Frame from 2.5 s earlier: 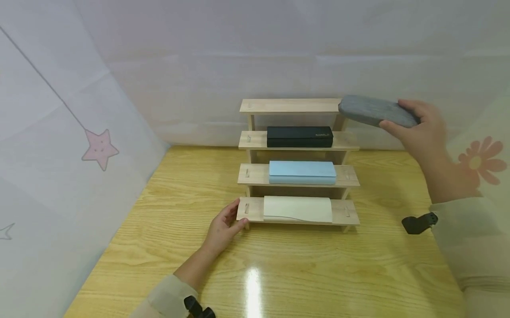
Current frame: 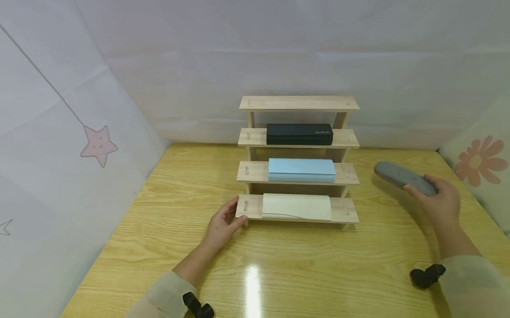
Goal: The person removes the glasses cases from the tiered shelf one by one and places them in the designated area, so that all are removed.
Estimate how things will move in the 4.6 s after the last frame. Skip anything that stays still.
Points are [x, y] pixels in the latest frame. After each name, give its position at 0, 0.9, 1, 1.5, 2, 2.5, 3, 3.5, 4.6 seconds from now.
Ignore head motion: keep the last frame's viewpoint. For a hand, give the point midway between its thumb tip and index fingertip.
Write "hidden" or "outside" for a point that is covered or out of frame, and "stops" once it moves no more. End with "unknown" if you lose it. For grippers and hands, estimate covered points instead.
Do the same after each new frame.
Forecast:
gray oval glasses case: [406, 179] [402, 187] [402, 187] [399, 189] [397, 187] [396, 186] [398, 186] [396, 182] [380, 177]
right hand: [409, 180] [406, 187] [406, 188] [403, 189] [401, 189] [405, 188] [411, 189] [410, 184] [407, 167]

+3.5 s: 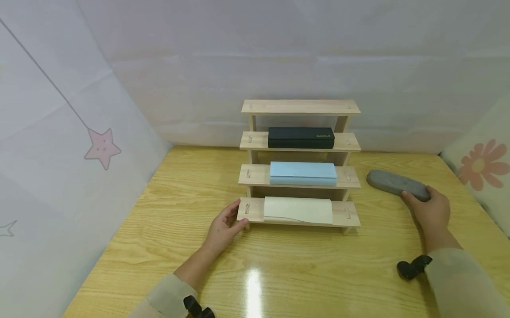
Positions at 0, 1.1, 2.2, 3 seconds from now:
gray oval glasses case: [398, 185] [381, 180] stops
right hand: [412, 188] [408, 170] [372, 131] [324, 128]

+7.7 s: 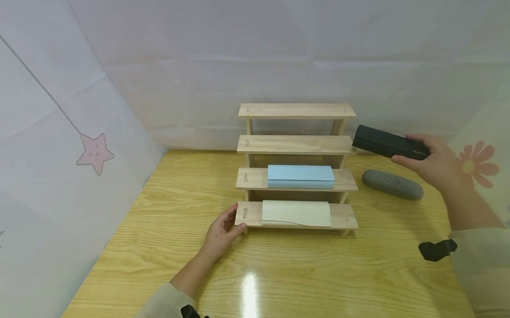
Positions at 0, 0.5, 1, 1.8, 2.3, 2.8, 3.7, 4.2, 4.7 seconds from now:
black glasses case: [390, 145] [403, 154] [404, 169] [398, 185] [395, 192] [394, 196] stops
right hand: [393, 144] [406, 154] [408, 168] [401, 186] [397, 194] [396, 198] [394, 200] stops

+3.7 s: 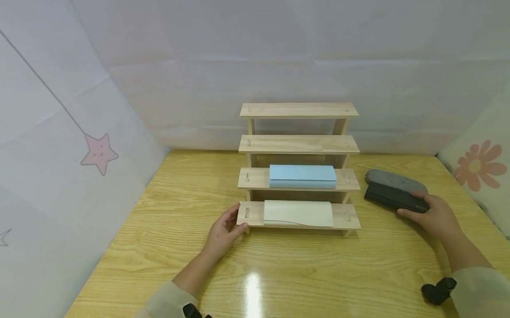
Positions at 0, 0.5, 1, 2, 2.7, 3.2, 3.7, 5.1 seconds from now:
black glasses case: [396, 199] [396, 199] [397, 199] [403, 195] [404, 191] stops
right hand: [398, 200] [398, 202] [401, 202] [417, 197] [420, 193] [421, 191] [414, 183] [365, 163]

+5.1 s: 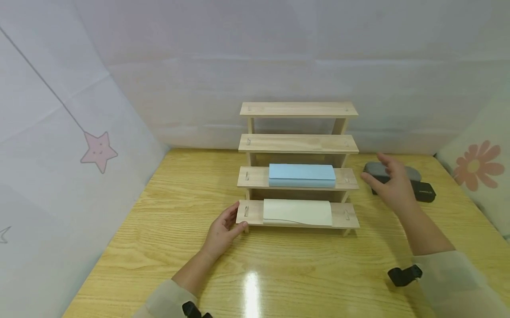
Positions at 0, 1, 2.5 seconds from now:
right hand: [364, 163] [336, 167] [304, 173]

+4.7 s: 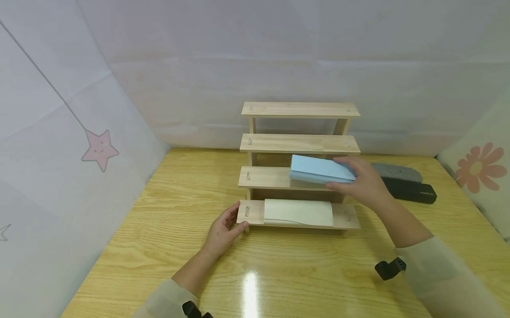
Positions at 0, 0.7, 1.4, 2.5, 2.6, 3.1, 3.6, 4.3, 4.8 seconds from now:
light blue glasses case: hidden [346, 170] [377, 175] [406, 187] [408, 188] [410, 197] [409, 203] [404, 210] [402, 213]

